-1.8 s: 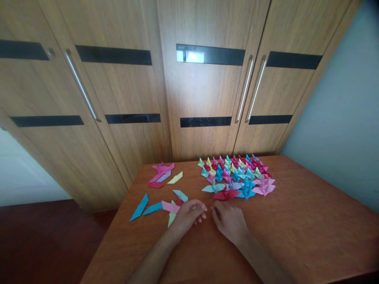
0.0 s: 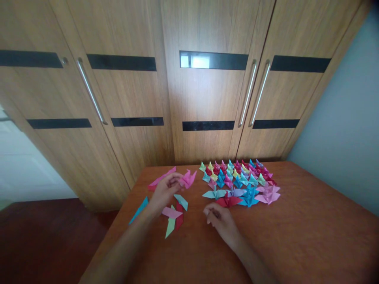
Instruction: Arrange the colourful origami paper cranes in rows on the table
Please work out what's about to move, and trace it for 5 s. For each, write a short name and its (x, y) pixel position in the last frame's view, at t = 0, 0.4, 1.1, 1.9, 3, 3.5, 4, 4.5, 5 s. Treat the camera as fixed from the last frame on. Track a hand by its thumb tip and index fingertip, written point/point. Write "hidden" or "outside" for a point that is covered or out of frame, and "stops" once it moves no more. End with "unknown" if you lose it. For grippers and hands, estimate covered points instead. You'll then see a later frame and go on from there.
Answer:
bright pink paper crane: (188, 180) (205, 214) (201, 216) (203, 215) (205, 213) (208, 209) (209, 204) stops
left hand: (184, 183)/(183, 178) (203, 220)/(203, 214) (197, 218)/(199, 221) (196, 217)/(197, 222) (200, 215)/(199, 223) (193, 204)/(195, 217) (194, 205)/(196, 219) stops
right hand: (207, 210)/(205, 215) (211, 211)/(210, 214) (204, 216)/(205, 218) (215, 214)/(215, 221) (208, 223)/(206, 227) (213, 214)/(213, 219) (214, 208)/(215, 213) (214, 207)/(215, 212) (215, 210)/(216, 216)

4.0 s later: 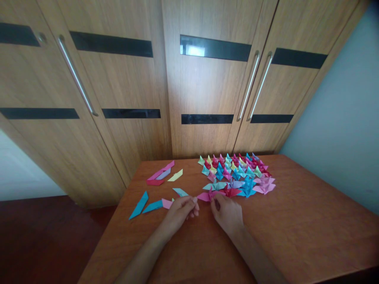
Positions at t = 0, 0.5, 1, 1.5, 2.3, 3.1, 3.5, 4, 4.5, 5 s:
light pink folded paper: (167, 204) (167, 204) (167, 204) (170, 200) (173, 195) (170, 186) (203, 204) (217, 212) (226, 214) (222, 210)
light green folded paper: (173, 218) (173, 218) (173, 218) (173, 218) hidden (167, 196) (160, 203) stops
left hand: (197, 198)/(199, 211) (197, 199)/(199, 211) (197, 199)/(199, 211) (182, 201)/(183, 204) (170, 208)/(176, 196) (167, 190)/(170, 188) (203, 206)/(201, 204) (217, 213)/(217, 215) (219, 226)/(227, 219) (218, 223)/(223, 218)
right hand: (215, 199)/(216, 204) (215, 199)/(215, 204) (215, 201)/(216, 207) (209, 219)/(208, 225) (208, 217)/(208, 223) (208, 217)/(208, 223) (219, 204)/(213, 212) (227, 210)/(225, 214) (231, 212)/(228, 216) (243, 216)/(237, 214)

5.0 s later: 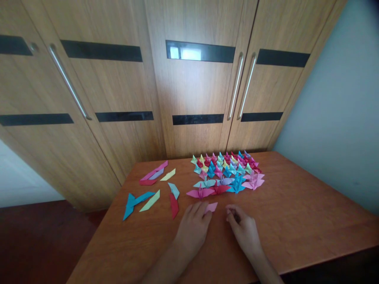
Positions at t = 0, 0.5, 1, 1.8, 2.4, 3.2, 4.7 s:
red folded paper: (174, 205) (174, 205) (174, 205) (172, 205) (170, 205) (208, 220) (227, 208)
left hand: (207, 219)/(212, 214) (224, 241)/(219, 215) (224, 243)/(220, 217) (182, 213)/(184, 206) (165, 217)/(169, 211) (195, 227)/(203, 223) (208, 227)/(209, 224)
right hand: (230, 211)/(225, 210) (227, 213)/(222, 211) (227, 215)/(221, 213) (226, 216)/(221, 215) (226, 217)/(222, 215) (223, 218)/(218, 214) (234, 206)/(234, 205)

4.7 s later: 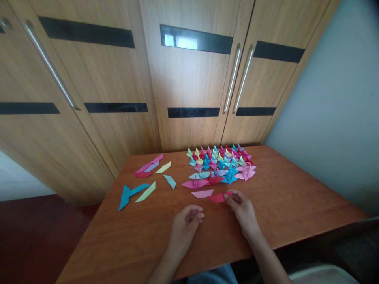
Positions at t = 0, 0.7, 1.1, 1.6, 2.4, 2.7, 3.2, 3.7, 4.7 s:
light green folded paper: (146, 192) (146, 192) (146, 192) (146, 192) (151, 193) (152, 195) (182, 197) (206, 209) (245, 189)
left hand: (201, 215)/(203, 212) (204, 222)/(209, 221) (203, 223)/(209, 222) (160, 206)/(164, 201) (147, 198)/(147, 194) (150, 198)/(151, 196) (183, 200)/(182, 199) (206, 210)/(204, 212) (197, 222)/(197, 222)
right hand: (226, 195)/(226, 194) (230, 190)/(233, 186) (233, 189)/(234, 186) (202, 208)/(200, 214) (201, 214)/(198, 219) (201, 214)/(198, 219) (203, 211)/(199, 211) (211, 207)/(210, 212) (250, 187)/(254, 191)

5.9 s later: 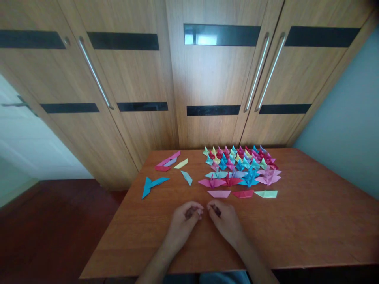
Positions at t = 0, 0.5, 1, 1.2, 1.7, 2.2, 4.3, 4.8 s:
blue folded paper: (159, 181) (159, 181) (172, 180) (174, 177) (183, 174) (216, 205) (289, 192) (290, 191)
blue folded paper: (147, 187) (149, 186) (153, 183) (156, 182) (163, 178) stops
left hand: (200, 210)/(202, 210) (151, 190)/(151, 184) (165, 181)/(166, 178) (167, 179)/(166, 178) (177, 179)/(179, 182) (212, 209)/(212, 215) (209, 219)/(213, 215) (208, 220)/(214, 215)
right hand: (211, 207)/(208, 211) (212, 210)/(208, 214) (212, 211)/(209, 215) (212, 211)/(209, 215) (211, 208)/(208, 214) (219, 203)/(217, 214) (292, 191)/(302, 196) (297, 187)/(304, 195)

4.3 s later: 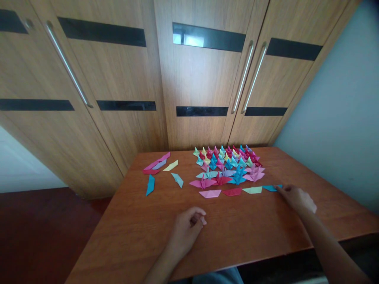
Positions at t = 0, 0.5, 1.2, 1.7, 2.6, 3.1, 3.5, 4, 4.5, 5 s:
pale blue folded paper: (178, 180) (178, 180) (178, 180) (174, 176) (191, 189) (204, 199) (206, 207) (202, 207) (205, 207) (222, 206)
left hand: (201, 221)/(206, 217) (201, 222)/(206, 217) (184, 203)/(189, 197) (183, 187)/(181, 180) (163, 184)/(166, 181) (196, 203)/(203, 203) (204, 211)/(209, 207) (197, 206)/(199, 205) (198, 208)/(204, 205) (235, 250)/(232, 221)
right hand: (275, 187)/(282, 190) (279, 183)/(284, 189) (202, 210)/(206, 218) (202, 208)/(207, 218) (200, 212)/(205, 220) (217, 197)/(210, 195) (209, 202)/(206, 203) (207, 206)/(205, 202) (210, 203)/(208, 201) (232, 205)/(228, 201)

